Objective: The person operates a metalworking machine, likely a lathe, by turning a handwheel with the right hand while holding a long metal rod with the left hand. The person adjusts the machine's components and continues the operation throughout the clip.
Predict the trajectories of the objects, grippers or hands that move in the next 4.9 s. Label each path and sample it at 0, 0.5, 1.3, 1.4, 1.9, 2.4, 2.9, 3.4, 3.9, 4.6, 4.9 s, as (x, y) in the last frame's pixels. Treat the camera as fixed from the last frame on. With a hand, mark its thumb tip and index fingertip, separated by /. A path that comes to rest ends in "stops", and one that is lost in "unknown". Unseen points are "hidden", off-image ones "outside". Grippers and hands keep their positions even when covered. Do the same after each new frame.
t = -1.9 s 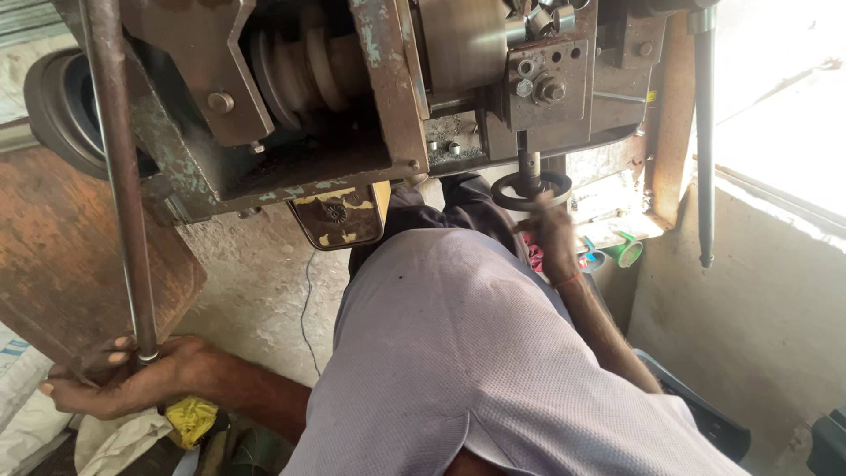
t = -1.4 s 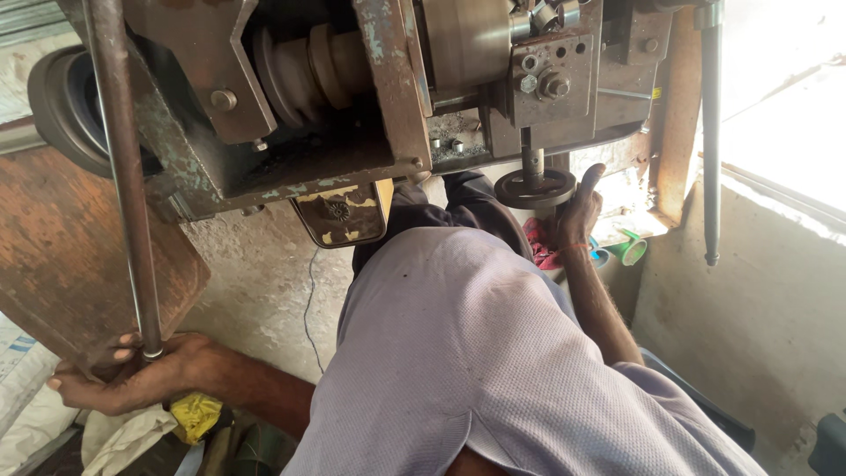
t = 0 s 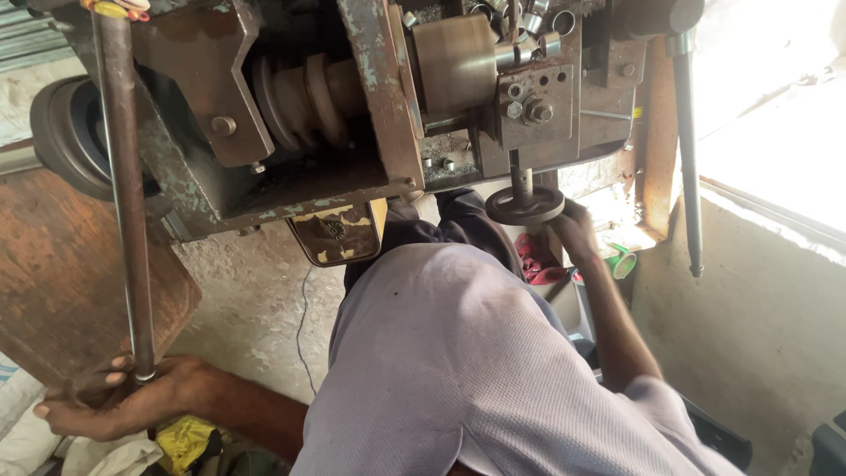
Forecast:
right hand: (534, 217)/(530, 208) (582, 190)/(539, 197) (508, 214)/(503, 210) (551, 216)/(537, 202) (516, 212)/(509, 201) (495, 229)/(491, 227) (588, 186)/(540, 196) (521, 215)/(509, 229) (489, 232)/(482, 226) (503, 220)/(497, 214) (575, 194)/(539, 199)

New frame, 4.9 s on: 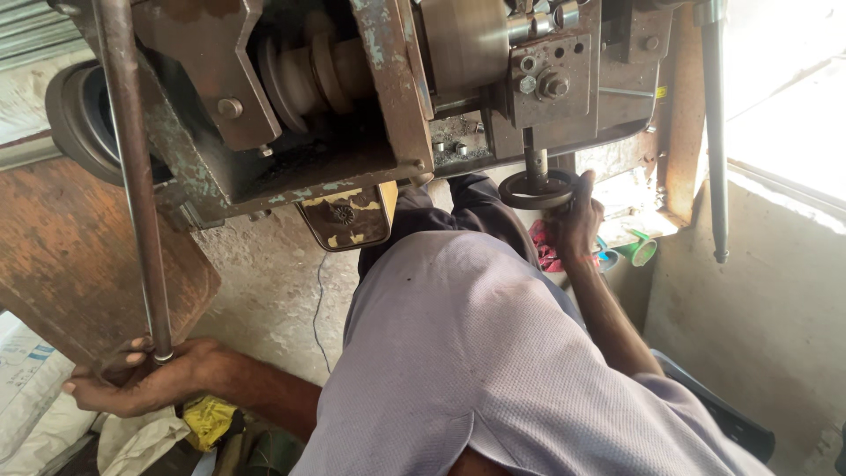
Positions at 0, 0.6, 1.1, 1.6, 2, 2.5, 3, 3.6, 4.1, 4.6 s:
left hand: (72, 391)/(89, 357) (76, 392)/(91, 358) (76, 388)/(95, 356) (75, 392)/(96, 363) (69, 393)/(95, 363) (74, 392)/(97, 359) (80, 389)/(96, 357) (89, 396)/(98, 366) (68, 391)/(100, 365) (72, 390)/(96, 360)
right hand: (592, 176)/(554, 182) (611, 164)/(557, 170) (560, 205)/(550, 195) (521, 210)/(515, 188) (519, 197)/(516, 189) (610, 168)/(559, 178) (535, 195)/(525, 211) (524, 198)/(520, 190) (561, 189)/(552, 187) (602, 171)/(555, 181)

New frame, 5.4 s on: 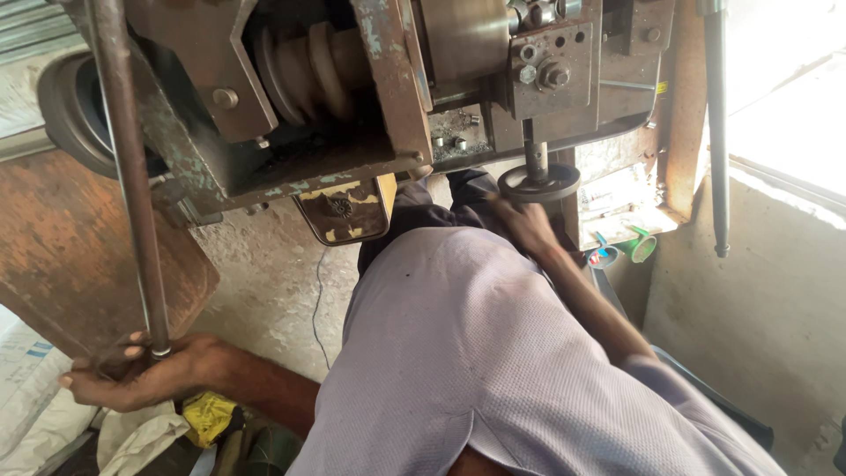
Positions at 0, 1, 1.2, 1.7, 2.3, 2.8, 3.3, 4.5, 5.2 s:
long metal lever rod: (133, 176) (128, 174) (120, 172) (124, 162) stops
left hand: (72, 383)/(95, 352) (61, 386)/(83, 355) (49, 390)/(75, 357) (67, 383)/(93, 356) (66, 386)/(92, 360) (77, 386)/(115, 359) (64, 387)/(92, 358) (72, 386)/(93, 358) (71, 388)/(101, 360)
right hand: (506, 196)/(505, 207) (559, 197)/(546, 181) (497, 204)/(498, 192) (610, 161)/(559, 172) (505, 181)/(498, 185) (511, 183)/(515, 178) (554, 188)/(545, 177) (508, 193)/(509, 203) (534, 189)/(529, 182)

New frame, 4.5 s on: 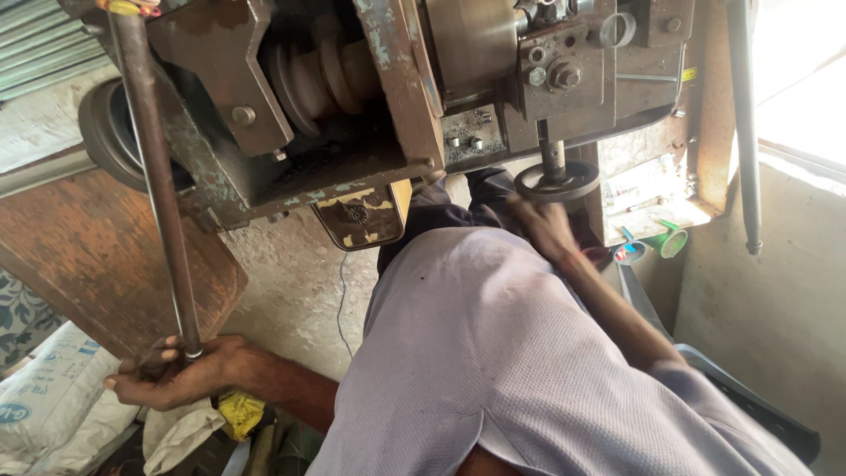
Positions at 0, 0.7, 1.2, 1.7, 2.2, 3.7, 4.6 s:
long metal lever rod: (160, 180) (157, 176) (156, 178) (157, 176) (168, 180) (160, 202) (163, 182)
right hand: (525, 194)/(527, 203) (553, 188)/(547, 181) (526, 199)/(527, 187) (629, 155)/(576, 170) (583, 187)/(564, 194) (570, 180)/(546, 195) (585, 179)/(562, 198)

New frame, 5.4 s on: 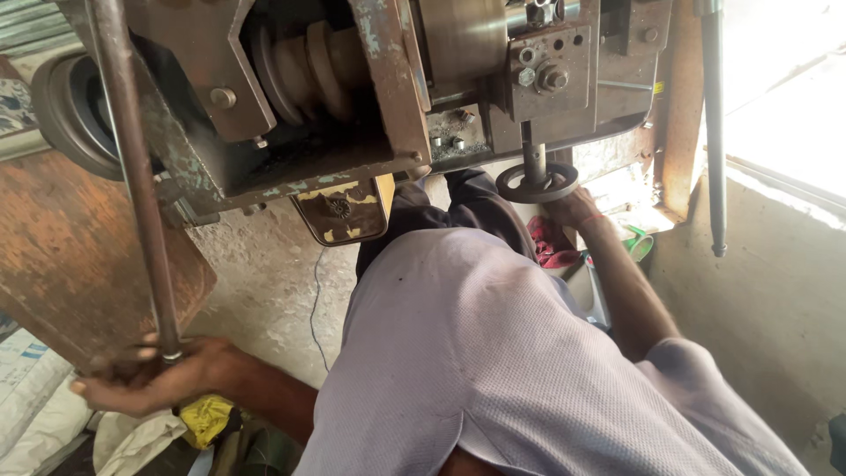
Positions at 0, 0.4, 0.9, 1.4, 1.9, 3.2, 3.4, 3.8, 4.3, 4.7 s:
left hand: (85, 394)/(109, 360) (67, 392)/(98, 361) (67, 390)/(93, 358) (66, 393)/(90, 360) (65, 388)/(89, 359) (66, 390)/(93, 358) (68, 390)/(92, 353) (66, 390)/(85, 357) (67, 388)/(87, 354) (68, 398)/(85, 358)
right hand: (534, 193)/(524, 185) (545, 189)/(541, 176) (602, 169)/(555, 180) (598, 163)/(551, 180) (561, 208)/(547, 208) (601, 169)/(555, 184) (603, 164)/(555, 178) (574, 184)/(542, 194) (527, 213)/(522, 227) (506, 188)/(511, 186)

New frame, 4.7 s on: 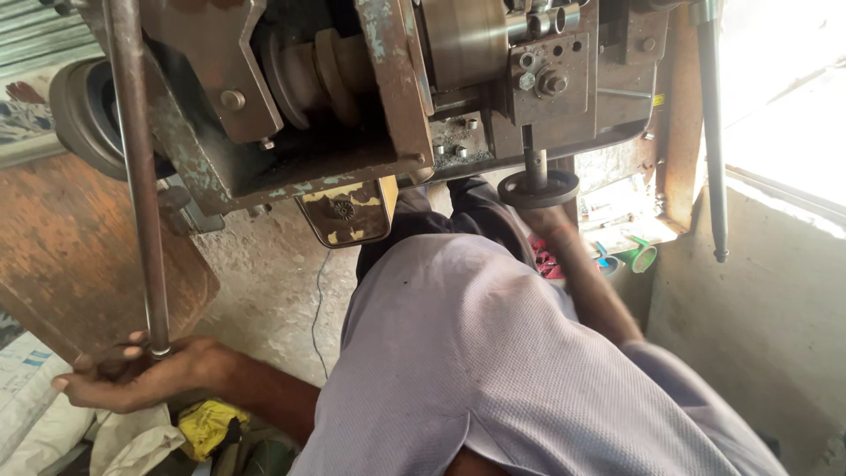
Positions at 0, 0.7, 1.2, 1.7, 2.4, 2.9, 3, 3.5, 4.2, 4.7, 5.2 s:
right hand: (510, 191)/(515, 190) (594, 174)/(553, 185) (610, 168)/(557, 180) (511, 186)/(510, 193) (499, 201)/(508, 201) (541, 192)/(529, 202) (582, 184)/(550, 191) (608, 164)/(559, 175) (560, 205)/(547, 206) (511, 198)/(517, 194) (530, 195)/(520, 199)

